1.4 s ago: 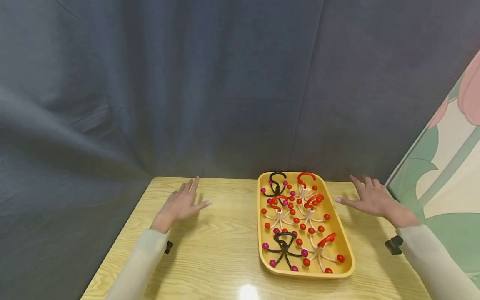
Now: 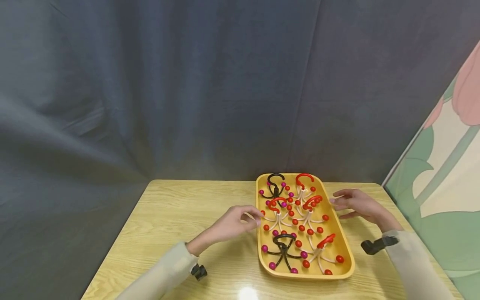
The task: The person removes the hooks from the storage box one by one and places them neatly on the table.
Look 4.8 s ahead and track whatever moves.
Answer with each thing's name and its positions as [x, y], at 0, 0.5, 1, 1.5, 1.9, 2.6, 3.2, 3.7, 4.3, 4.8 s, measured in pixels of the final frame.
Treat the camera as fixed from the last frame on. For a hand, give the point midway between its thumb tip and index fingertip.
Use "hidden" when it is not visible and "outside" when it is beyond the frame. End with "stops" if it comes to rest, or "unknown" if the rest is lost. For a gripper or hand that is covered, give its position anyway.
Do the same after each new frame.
black multi-prong hook with magenta beads: [284, 251] [284, 251] [284, 251] [284, 251] [284, 251] [284, 251] [285, 252] [287, 251] [284, 245] [280, 234]
left hand: [268, 222] [279, 233] [282, 238] [284, 239] [287, 243] [287, 241] [289, 239] [291, 238] [288, 229] [283, 215]

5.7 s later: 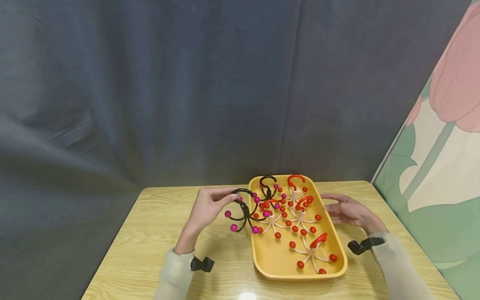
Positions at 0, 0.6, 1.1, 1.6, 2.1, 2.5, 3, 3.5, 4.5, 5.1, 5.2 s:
black multi-prong hook with magenta beads: [246, 211] [233, 203] [227, 199] [229, 196] stops
left hand: [244, 194] [231, 187] [225, 184] [229, 182] [230, 181] [230, 182] [229, 182] [229, 180] [257, 192] [273, 206] [277, 208]

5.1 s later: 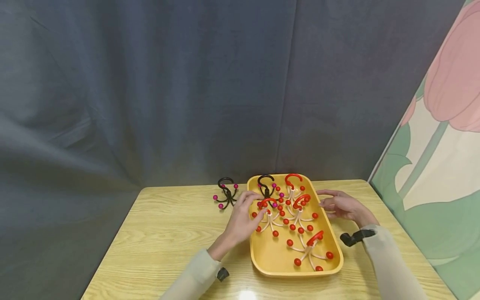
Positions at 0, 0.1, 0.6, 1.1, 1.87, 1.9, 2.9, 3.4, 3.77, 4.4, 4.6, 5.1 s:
red and white multi-prong hook: [309, 249] [309, 249] [309, 249] [309, 249] [309, 249] [309, 249] [309, 249] [310, 248] [310, 248] [310, 247] [310, 244] [305, 239]
left hand: [271, 205] [274, 207] [286, 213] [304, 221] [310, 225] [310, 225] [323, 237] [319, 240] [318, 237] [317, 235] [316, 232] [310, 225]

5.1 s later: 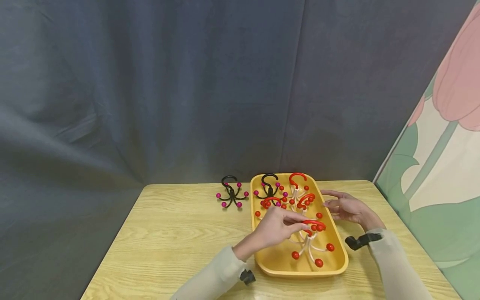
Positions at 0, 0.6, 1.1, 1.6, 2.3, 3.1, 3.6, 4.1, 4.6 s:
red and white multi-prong hook: [309, 239] [299, 230] [286, 215] [265, 203] [235, 189] [213, 189] [209, 192] stops
left hand: [315, 224] [304, 214] [288, 199] [268, 187] [234, 172] [211, 173] [207, 176] [207, 180] [207, 181]

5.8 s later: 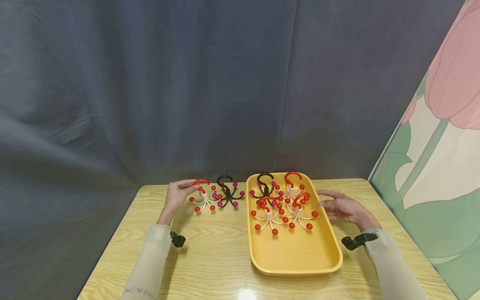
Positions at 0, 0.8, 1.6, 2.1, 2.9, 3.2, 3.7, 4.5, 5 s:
red and white multi-prong hook: [269, 214] [269, 214] [269, 214] [269, 214] [269, 214] [269, 214] [268, 214] [267, 208] [258, 205]
left hand: [203, 183] [206, 175] [241, 182] [260, 190] [271, 198] [271, 199] [271, 201] [267, 194] [258, 188]

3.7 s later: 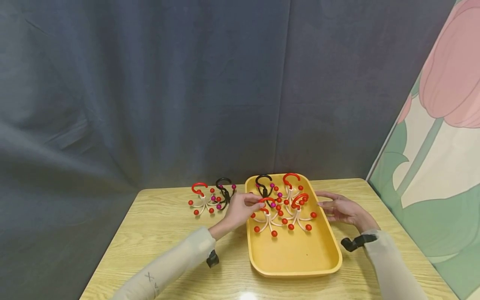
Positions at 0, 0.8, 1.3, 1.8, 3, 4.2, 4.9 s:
red and white multi-prong hook: [268, 216] [266, 210] [257, 207] [243, 205] [227, 213] stops
left hand: [270, 203] [266, 196] [256, 190] [243, 189] [228, 197] [228, 201] [232, 202]

